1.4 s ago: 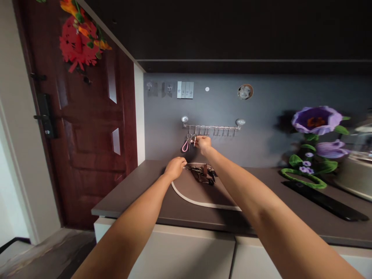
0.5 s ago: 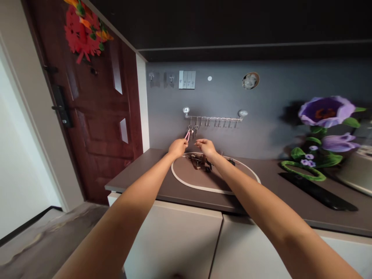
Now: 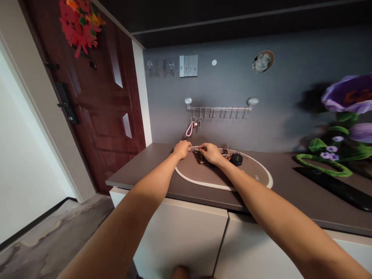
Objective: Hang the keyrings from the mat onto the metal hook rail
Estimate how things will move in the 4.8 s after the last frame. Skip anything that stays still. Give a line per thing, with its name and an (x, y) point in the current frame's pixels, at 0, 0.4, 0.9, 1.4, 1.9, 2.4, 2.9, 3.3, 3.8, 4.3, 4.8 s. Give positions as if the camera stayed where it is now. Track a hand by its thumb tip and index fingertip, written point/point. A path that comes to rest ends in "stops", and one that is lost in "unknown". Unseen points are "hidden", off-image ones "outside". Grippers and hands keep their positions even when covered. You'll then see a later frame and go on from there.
keyring with long tan strap: (199, 155) (199, 155) (195, 154) (194, 149) (194, 144) (196, 144) (197, 143) (201, 145) (201, 143) (205, 128) (204, 127)
left hand: (190, 149)/(192, 148) (189, 152)/(189, 152) (186, 147)/(186, 148) (188, 137)/(188, 139) (188, 133)/(189, 137) (194, 132)/(192, 136) (191, 131)/(192, 136) (197, 138)/(196, 141) (198, 139)/(199, 141) (196, 142)/(197, 146) (196, 143)/(197, 146)
right hand: (201, 149)/(198, 149) (199, 151)/(196, 151) (199, 151)/(197, 153) (199, 149)/(196, 149) (200, 143)/(196, 140) (195, 145)/(195, 145) (201, 139)/(199, 141) (205, 136)/(204, 138) (205, 133)/(205, 135) (209, 117)/(209, 121) (208, 117)/(207, 117)

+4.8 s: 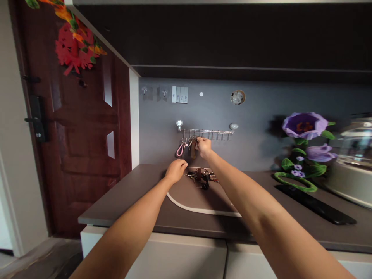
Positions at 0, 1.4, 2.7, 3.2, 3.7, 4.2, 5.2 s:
keyring with silver keys: (189, 176) (189, 176) (189, 176) (189, 170) (190, 167) (193, 166) (201, 164)
left hand: (187, 164)/(188, 167) (188, 170)/(190, 170) (188, 167)/(188, 170) (187, 161)/(186, 163) (186, 157)/(185, 160) (186, 158)/(185, 160) (192, 170)/(193, 172)
right hand: (197, 138)/(196, 139) (199, 152)/(198, 149) (197, 171)/(193, 170) (195, 169)/(193, 169) (193, 169)/(193, 170) (197, 163)/(196, 165) (202, 158)/(202, 161)

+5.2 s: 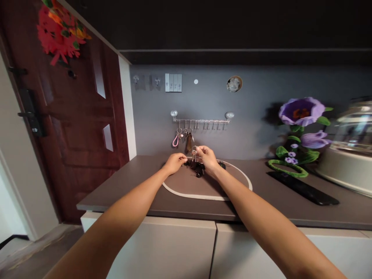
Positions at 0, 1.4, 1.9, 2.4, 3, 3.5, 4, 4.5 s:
keyring with silver keys: (195, 153) hidden (195, 136) stops
left hand: (187, 160)/(188, 161) (184, 158)/(186, 160) (183, 158)/(185, 159) (182, 158)/(184, 158) (183, 163)/(184, 161) (184, 164)/(184, 164) (183, 160)/(183, 163) (183, 153)/(184, 156)

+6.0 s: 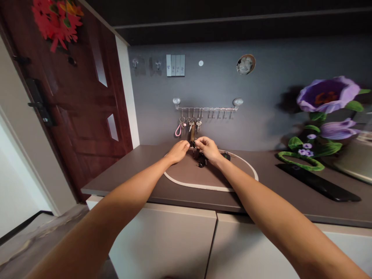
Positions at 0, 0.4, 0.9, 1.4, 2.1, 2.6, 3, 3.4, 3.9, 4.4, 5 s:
keyring with black-headed key: (194, 146) (195, 146) (203, 137) (205, 123) stops
left hand: (189, 144)/(188, 150) (190, 146)/(192, 148) (190, 148)/(192, 151) (190, 147)/(192, 150) (189, 147)/(191, 150) (189, 147)/(190, 150) (188, 148)/(190, 151) (189, 149)/(190, 150) (203, 157)/(200, 160) (203, 163)/(200, 165) (200, 160)/(199, 163)
right hand: (195, 141)/(197, 143) (197, 139)/(199, 142) (204, 131)/(206, 135) (206, 116)/(206, 117) (204, 119)/(205, 119) (205, 122)/(205, 122) (208, 124)/(206, 123) (209, 126)/(209, 124) (211, 148)/(209, 146) (209, 157)/(205, 156) (206, 157)/(203, 157)

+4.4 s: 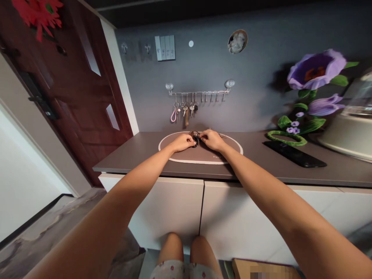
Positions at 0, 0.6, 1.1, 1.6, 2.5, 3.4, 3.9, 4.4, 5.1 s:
keyring with black keys: (195, 143) (196, 141) (195, 138) (195, 138) (200, 122) (203, 106) stops
left hand: (196, 144)/(194, 146) (194, 141)/(193, 144) (192, 134)/(192, 136) stops
right hand: (203, 138)/(198, 138) (200, 138)/(197, 139) (198, 138)/(195, 138) (195, 132)/(195, 134) (202, 117)/(203, 120) (206, 101)/(204, 100) (205, 104)/(204, 104) (203, 105)/(203, 106) (204, 109)/(204, 107)

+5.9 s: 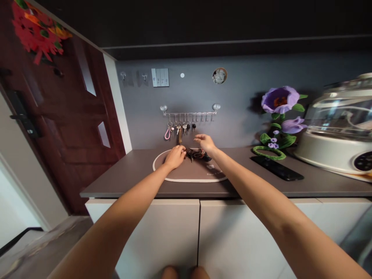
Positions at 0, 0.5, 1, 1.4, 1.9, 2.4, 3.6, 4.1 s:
key bunch with reddish-brown leather fob: (190, 155) (190, 155) (190, 154) (188, 153) (188, 150) (186, 146) (195, 145) (202, 146)
left hand: (184, 152)/(186, 151) (184, 148)/(184, 145) (187, 155)/(183, 153) (183, 150)/(183, 152) (181, 140)/(184, 144) (179, 136)/(180, 137) (185, 145)/(187, 147) (194, 153)/(195, 154)
right hand: (196, 139)/(195, 136) (197, 150)/(194, 147) (196, 150)/(193, 150) (196, 151)/(193, 150) (194, 151)/(191, 151) (192, 150)/(190, 149) (203, 136)/(201, 137) (206, 135)/(205, 137)

